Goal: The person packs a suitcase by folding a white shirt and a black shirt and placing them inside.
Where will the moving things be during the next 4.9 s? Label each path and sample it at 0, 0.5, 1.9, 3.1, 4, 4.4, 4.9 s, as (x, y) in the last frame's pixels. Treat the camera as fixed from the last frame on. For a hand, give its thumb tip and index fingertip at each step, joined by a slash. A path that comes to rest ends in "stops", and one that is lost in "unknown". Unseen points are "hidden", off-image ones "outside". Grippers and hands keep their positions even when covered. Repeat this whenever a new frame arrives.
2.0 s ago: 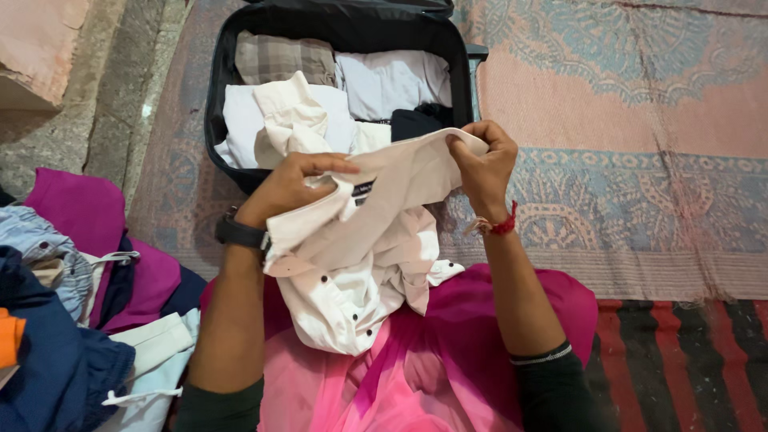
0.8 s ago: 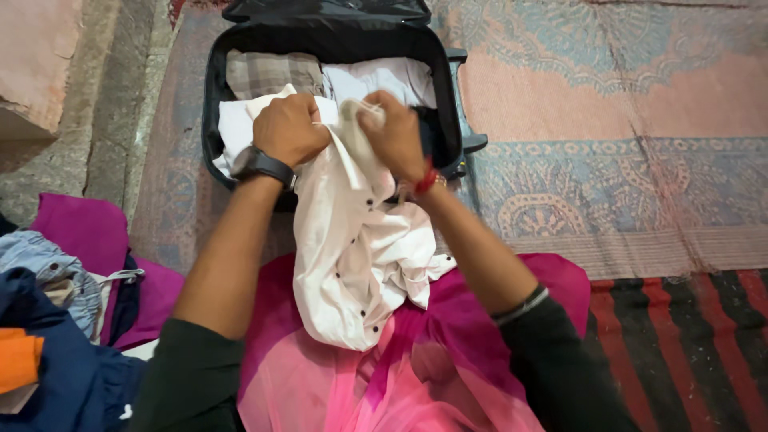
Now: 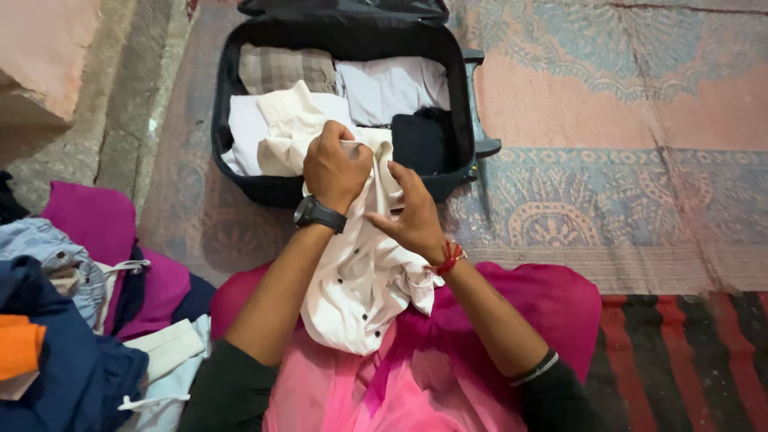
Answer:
cream shirt with dark buttons: (358, 246) (372, 237) (372, 236) (374, 233) (376, 236) (378, 244) (378, 236)
left hand: (360, 142)/(347, 141) (344, 175)/(338, 165) (393, 128)/(380, 140) (347, 128)/(348, 138) (369, 148)/(363, 152) (394, 183)/(391, 167) (376, 196)/(369, 167)
right hand: (371, 212)/(390, 167) (421, 164)/(420, 164) (399, 207)/(412, 137) (415, 203)/(417, 163) (434, 184)/(421, 158) (417, 173)/(415, 171) (413, 179)/(414, 167)

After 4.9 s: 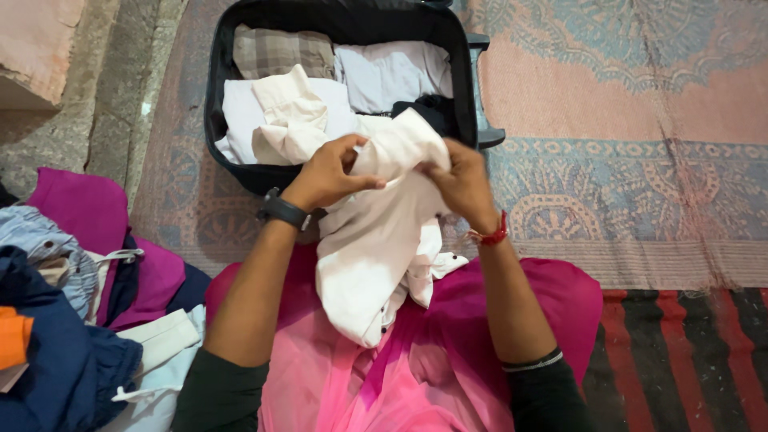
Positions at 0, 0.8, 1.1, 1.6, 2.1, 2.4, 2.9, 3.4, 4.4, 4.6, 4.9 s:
cream shirt with dark buttons: (378, 226) (381, 234) (389, 211) (431, 141) (440, 108) (485, 159) (472, 146) (463, 149) (396, 154) (406, 145) (357, 138)
left hand: (377, 185)/(369, 154) (421, 198)/(405, 158) (432, 163)/(428, 112) (434, 231)/(436, 181) (344, 128)/(276, 40) (433, 296)/(442, 234) (372, 216)/(359, 109) (425, 209)/(426, 183) (404, 189)/(384, 79) (423, 215)/(366, 94) (392, 210)/(350, 149)
right hand: (415, 167)/(416, 155) (438, 161)/(434, 142) (384, 193)/(404, 129) outside outside outside outside (586, 8)/outside (387, 150)/(403, 116) (402, 123)/(420, 94) (370, 132)/(369, 93)

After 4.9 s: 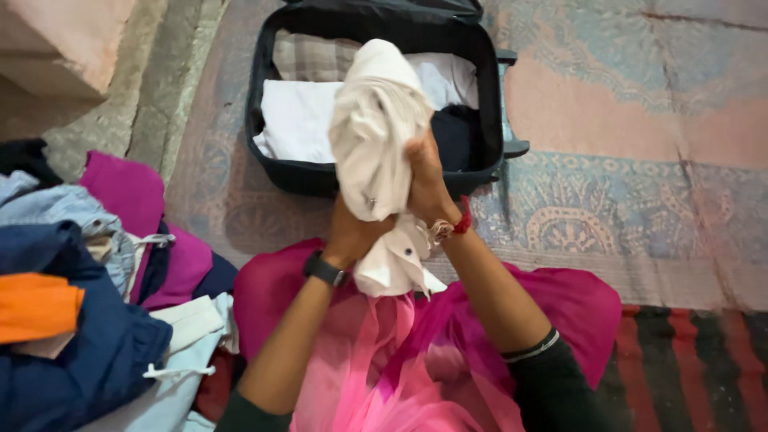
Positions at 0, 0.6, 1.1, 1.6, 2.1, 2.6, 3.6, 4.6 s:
cream shirt with dark buttons: (380, 150) outside (28, 291) (66, 275) stops
white collared shirt: (300, 120) (300, 120) (300, 120) (300, 120) (300, 120) (300, 120) (300, 120) (334, 106)
left hand: (409, 220)/(373, 160) (87, 245)/(9, 233) (68, 278)/(17, 281) (281, 168)/(253, 145) (364, 179)/(328, 122) (360, 178)/(330, 130) (334, 138)/(329, 93) (349, 108)/(344, 103)
right hand: (397, 145)/(396, 108) (375, 195)/(389, 178) (377, 197)/(390, 178) (376, 200)/(390, 179) (374, 206)/(388, 181) (405, 207)/(414, 182) (367, 132)/(379, 103) (354, 154)/(361, 102)

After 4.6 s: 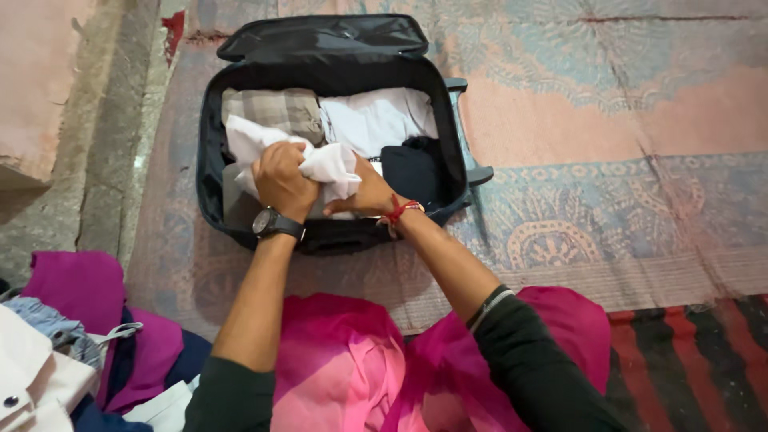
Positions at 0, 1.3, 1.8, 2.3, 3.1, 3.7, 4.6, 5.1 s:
white collared shirt: (298, 158) (365, 180) (346, 180) (333, 190) (372, 210) (352, 209) (367, 220) (367, 222)
left hand: (313, 160)/(307, 155) (358, 191)/(316, 168) (304, 156)/(318, 154) (286, 173)/(302, 174) (300, 162)/(289, 159) (205, 184)/(212, 180) (341, 241)/(330, 211) (317, 203)/(303, 210)
right hand: (326, 209)/(325, 152) (400, 171)/(396, 170) (357, 170)/(355, 156) (377, 164)/(383, 148) (456, 174)/(455, 163) (515, 172)/(514, 159) (427, 215)/(434, 201) (501, 181)/(524, 152)

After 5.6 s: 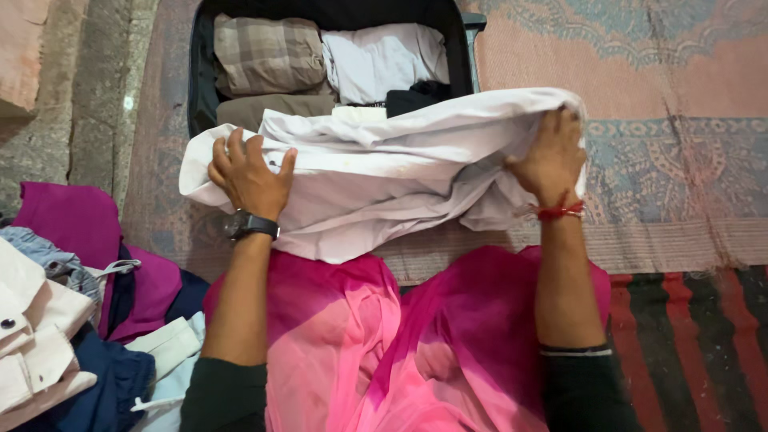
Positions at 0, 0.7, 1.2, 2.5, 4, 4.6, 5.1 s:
white collared shirt: (382, 170) (350, 186) (339, 188) (324, 192) (308, 186) stops
left hand: (290, 154)/(259, 140) (250, 144)/(237, 139) (372, 141)/(349, 157) (412, 166)/(409, 140) (406, 149)/(401, 148) (407, 153)/(404, 152) (410, 153)/(394, 141)
right hand: (505, 161)/(557, 104) (472, 166)/(473, 161) (451, 198)/(471, 180) (441, 110)/(436, 110) (415, 137)/(417, 144) (415, 142)/(417, 149) (417, 146)/(418, 150)

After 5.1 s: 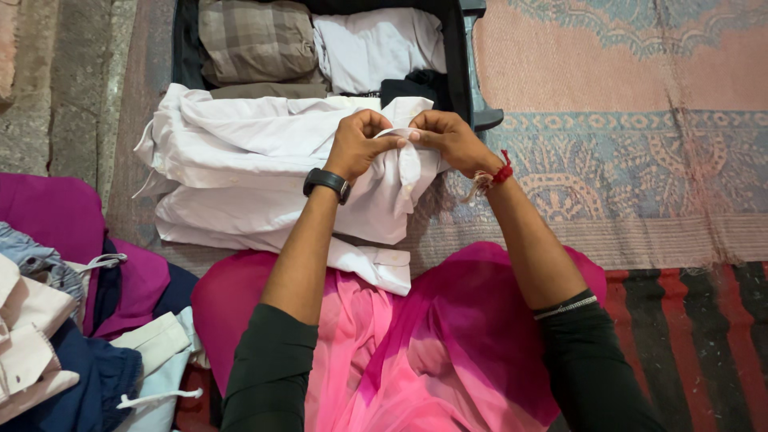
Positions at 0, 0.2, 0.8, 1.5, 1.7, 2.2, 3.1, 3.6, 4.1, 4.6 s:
left hand: (403, 141)/(388, 129) (400, 143)/(394, 134) (395, 150)/(397, 141) (397, 149)/(387, 131) (403, 150)/(394, 133) (404, 156)/(397, 136) (393, 156)/(393, 132) (389, 146)/(383, 146) stops
right hand: (411, 134)/(412, 138) (411, 133)/(410, 138) (410, 149)/(408, 149) (409, 146)/(407, 145) (409, 145)/(408, 142) (411, 139)/(410, 138) (457, 110)/(456, 103) (403, 152)/(398, 140) (400, 143)/(402, 144) (399, 146)/(403, 141)

